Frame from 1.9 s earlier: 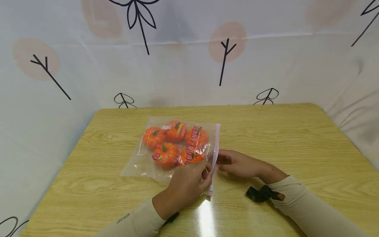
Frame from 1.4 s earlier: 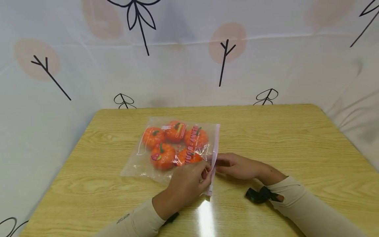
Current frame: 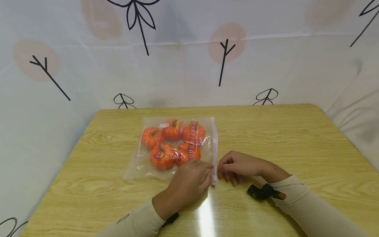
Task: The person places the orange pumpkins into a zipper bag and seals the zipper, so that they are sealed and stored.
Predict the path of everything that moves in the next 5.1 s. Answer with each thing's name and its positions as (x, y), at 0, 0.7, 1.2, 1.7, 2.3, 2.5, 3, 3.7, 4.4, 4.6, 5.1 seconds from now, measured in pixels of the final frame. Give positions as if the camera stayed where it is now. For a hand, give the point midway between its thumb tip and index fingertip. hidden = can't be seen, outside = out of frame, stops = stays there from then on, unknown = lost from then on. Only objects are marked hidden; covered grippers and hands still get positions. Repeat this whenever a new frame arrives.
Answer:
right hand: (226, 174) (224, 181) (222, 178) (220, 176) (218, 173) (218, 172) (218, 171) (219, 169) (217, 171) (217, 170) (218, 168)

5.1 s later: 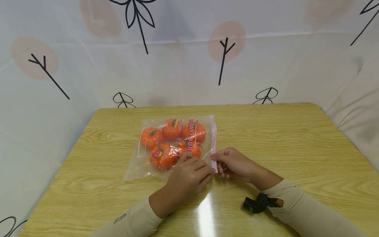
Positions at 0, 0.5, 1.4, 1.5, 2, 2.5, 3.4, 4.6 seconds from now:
clear zipper bag with pink seal: (174, 147) (175, 148) (177, 149) (177, 149) (178, 149) (179, 150) (180, 151) (185, 154)
left hand: (219, 173) (221, 177) (223, 181) (223, 181) (223, 183) (224, 186) (225, 190) (228, 200)
right hand: (219, 163) (220, 160) (222, 156) (222, 156) (223, 155) (224, 154) (226, 150) (231, 144)

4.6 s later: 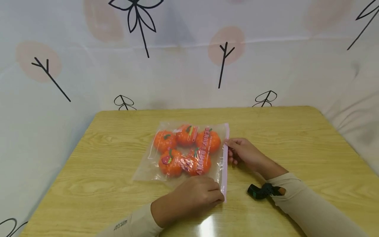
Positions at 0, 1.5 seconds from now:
left hand: (229, 202) (227, 213)

